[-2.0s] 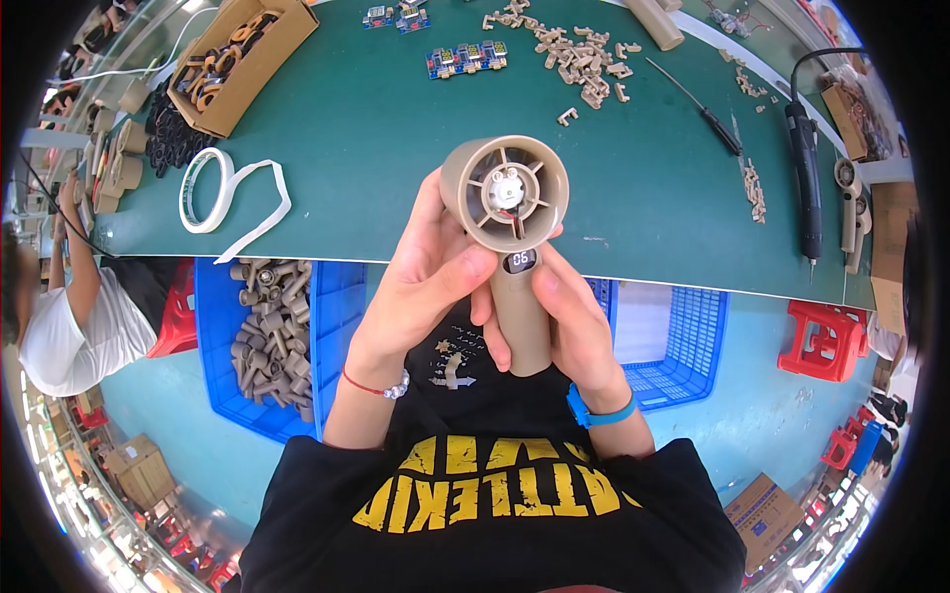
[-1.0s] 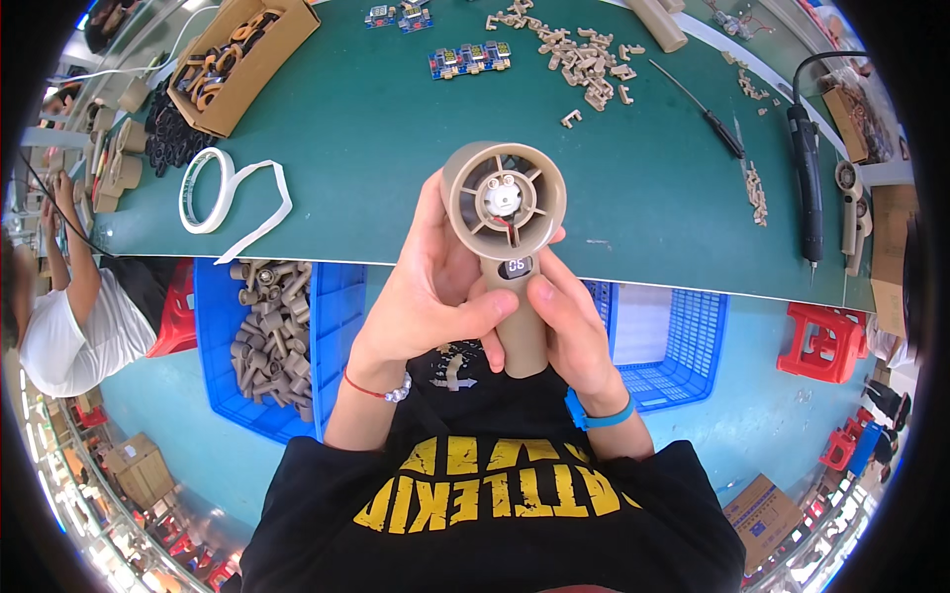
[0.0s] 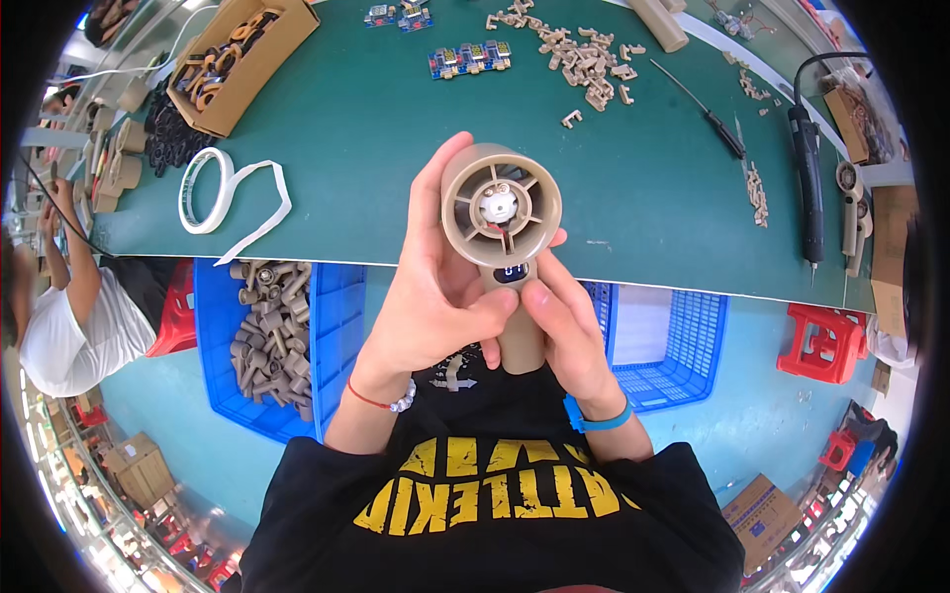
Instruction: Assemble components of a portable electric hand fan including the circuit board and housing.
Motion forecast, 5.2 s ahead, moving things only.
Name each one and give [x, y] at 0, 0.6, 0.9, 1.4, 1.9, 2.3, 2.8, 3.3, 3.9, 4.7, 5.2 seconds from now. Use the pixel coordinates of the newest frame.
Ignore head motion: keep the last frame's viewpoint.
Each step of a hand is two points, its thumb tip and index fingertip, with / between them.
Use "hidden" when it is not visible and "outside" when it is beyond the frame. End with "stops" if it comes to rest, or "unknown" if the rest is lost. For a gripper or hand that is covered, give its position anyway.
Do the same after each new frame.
beige handheld fan body: [505, 239] [506, 234] [504, 234] [502, 235] [504, 236] [504, 238] [504, 236] [504, 236] [503, 230] [480, 224] [473, 252]
beige handle cover with display window: [520, 319] [522, 317] [520, 317] [521, 316] [520, 317] [519, 319] [519, 318] [518, 319] [520, 313] [528, 312] [517, 341]
left hand: [531, 289]/[467, 139] [513, 290]/[462, 134] [509, 291]/[460, 136] [511, 291]/[458, 137] [513, 292]/[460, 137] [511, 292]/[460, 137] [509, 290]/[458, 134] [509, 290]/[460, 134] [500, 270]/[462, 133] [485, 239]/[465, 146] [465, 303]/[454, 169]

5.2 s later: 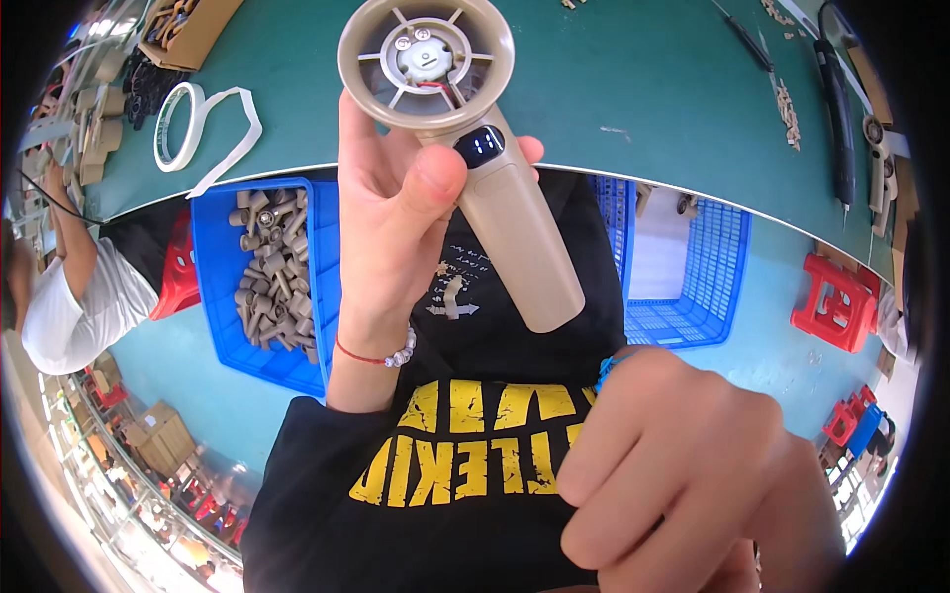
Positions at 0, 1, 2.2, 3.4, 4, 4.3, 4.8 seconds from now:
beige handheld fan body: [454, 116] [363, 206] [527, 256] [496, 219] [483, 225] [479, 221] [478, 230]
beige handle cover with display window: [517, 228] [453, 322] [556, 224] hidden [535, 226] [539, 219] [543, 233]
black electric screwdriver: [837, 122] [837, 122] [837, 122] hidden [862, 205] [857, 208] [844, 224]
left hand: [434, 157]/[434, 39] [352, 310]/[302, 98] [581, 229]/[606, 237] [574, 240]/[572, 226] [597, 244]/[569, 209] [595, 234]/[566, 201] [599, 251]/[565, 225]

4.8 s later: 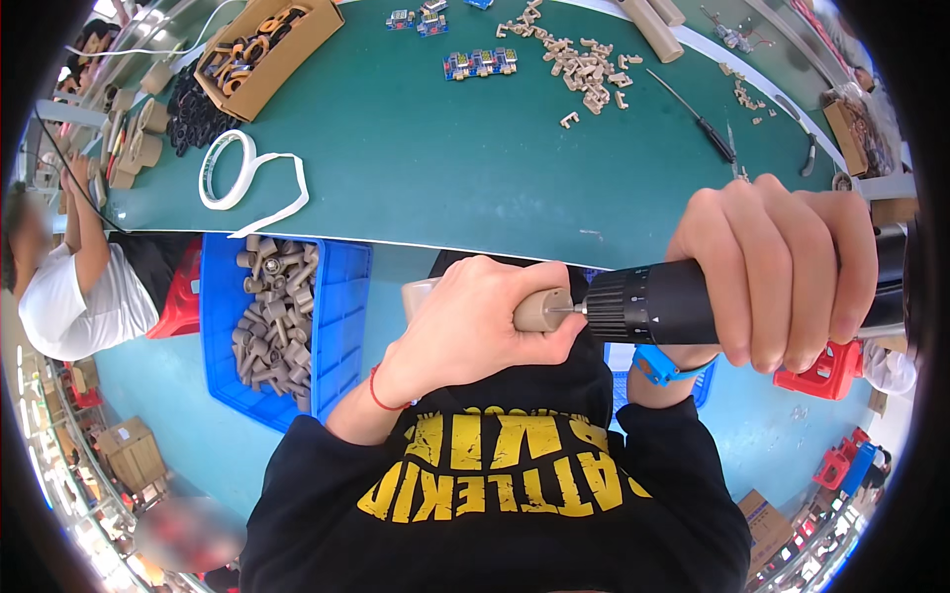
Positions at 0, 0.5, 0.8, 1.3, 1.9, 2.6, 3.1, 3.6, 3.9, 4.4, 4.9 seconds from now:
beige handheld fan body: [482, 308] [481, 309] [519, 280] [524, 271] [443, 294] [450, 286] [491, 281] [489, 277] [478, 276] [484, 238] [510, 213]
beige handle cover with display window: [531, 313] [496, 256] [537, 233] [551, 272] hidden hidden [512, 220] [512, 217] [502, 241] [545, 226] [574, 216]
black electric screwdriver: [742, 296] [762, 155] [754, 155] [800, 201] [779, 216] [781, 217] [753, 146] [838, 189] [829, 197] [807, 184] [807, 184]
left hand: [573, 327]/[549, 307] [525, 160]/[553, 165] [568, 146]/[577, 161] [611, 281]/[601, 258] [584, 294]/[570, 261] [587, 281]/[564, 252] [570, 194]/[559, 152] [576, 199]/[558, 159] [543, 251]/[542, 194] [632, 186]/[609, 202] [644, 217]/[584, 240]
right hand: [858, 327]/[837, 326] [850, 195]/[790, 127] [830, 208]/[765, 114] [873, 193]/[866, 164] [859, 186]/[833, 205] [855, 203]/[825, 212] [829, 181]/[772, 100] [904, 247]/[856, 132] [848, 172]/[828, 168] [725, 180]/[729, 123] [604, 236]/[621, 188]

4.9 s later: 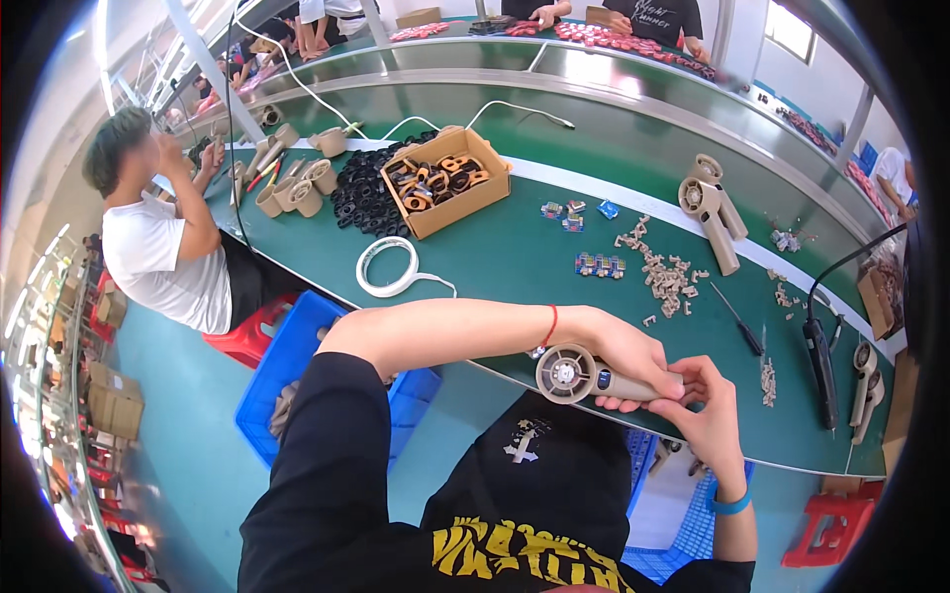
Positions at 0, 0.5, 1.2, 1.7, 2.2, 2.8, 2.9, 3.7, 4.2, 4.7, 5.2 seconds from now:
beige handheld fan body: [591, 378] [584, 373] [588, 373] [591, 378] [590, 379] [593, 376] [591, 377] [601, 377] [606, 352] [604, 358] [594, 377]
beige handle cover with display window: [635, 387] [633, 379] [681, 383] [698, 367] [693, 357] stops
left hand: [682, 392]/[638, 406] [685, 385]/[636, 403] [563, 399]/[603, 355] [560, 404]/[598, 359] [562, 404]/[602, 357] [571, 400]/[600, 354] [571, 396]/[599, 355] [578, 389]/[603, 353] [600, 374]/[612, 344] [587, 377]/[603, 346] [571, 389]/[601, 356]
right hand: [651, 406]/[671, 372] [652, 404]/[670, 366] [690, 411]/[719, 373] [711, 398]/[732, 377] [688, 377]/[699, 347] [686, 375]/[699, 347] unknown

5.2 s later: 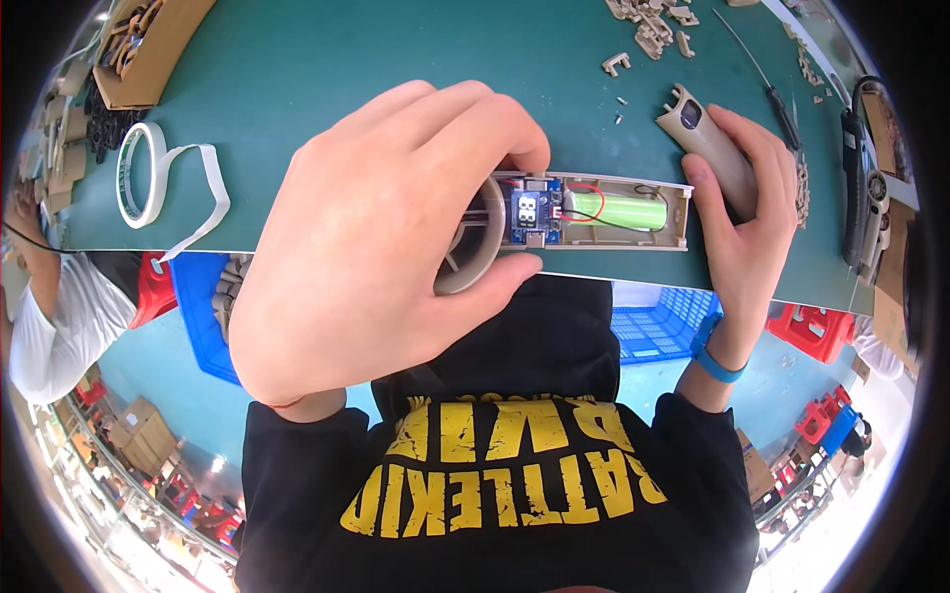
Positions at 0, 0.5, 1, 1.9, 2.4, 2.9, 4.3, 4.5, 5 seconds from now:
beige handheld fan body: [517, 216] [495, 148] [483, 145] [492, 270] [489, 287] [483, 283] [493, 263] [493, 266] [483, 282]
left hand: [476, 243]/[522, 173] [485, 176]/[499, 107] [488, 168]/[497, 116] [482, 296]/[477, 194] [478, 306]/[457, 221] [479, 304]/[460, 232] [494, 281]/[500, 285] [496, 284]/[502, 303] [502, 279]/[476, 325]
right hand: [691, 160]/[715, 119] [708, 158]/[725, 116] [723, 161]/[730, 124] [550, 305]/[551, 254] [566, 317]/[549, 261] [561, 312]/[546, 259] [568, 290]/[547, 252] [568, 294]/[551, 256] [561, 305]/[547, 262]

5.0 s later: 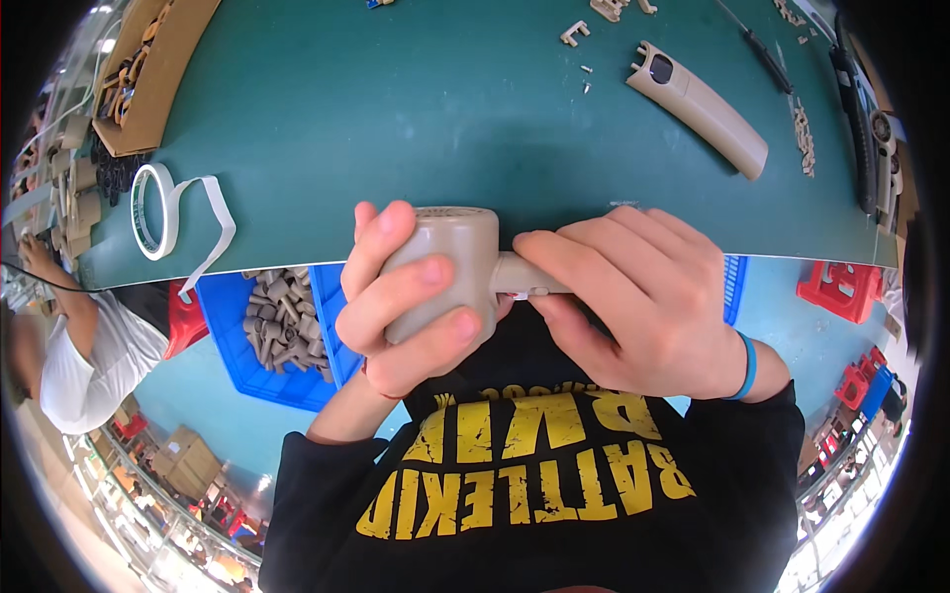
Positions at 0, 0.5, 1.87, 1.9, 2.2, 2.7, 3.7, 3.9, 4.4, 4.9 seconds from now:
beige handheld fan body: [479, 273] [477, 273] [486, 228] [489, 225] [523, 180] hidden hidden hidden hidden hidden
left hand: [505, 268]/[469, 314] [510, 269]/[460, 316] [512, 271]/[469, 293] [511, 266]/[473, 272] [521, 240]/[561, 251] unknown
right hand: [564, 287]/[539, 244] [568, 282]/[537, 247] [563, 281]/[535, 229] [560, 272]/[533, 223] [603, 228]/[532, 182] unknown

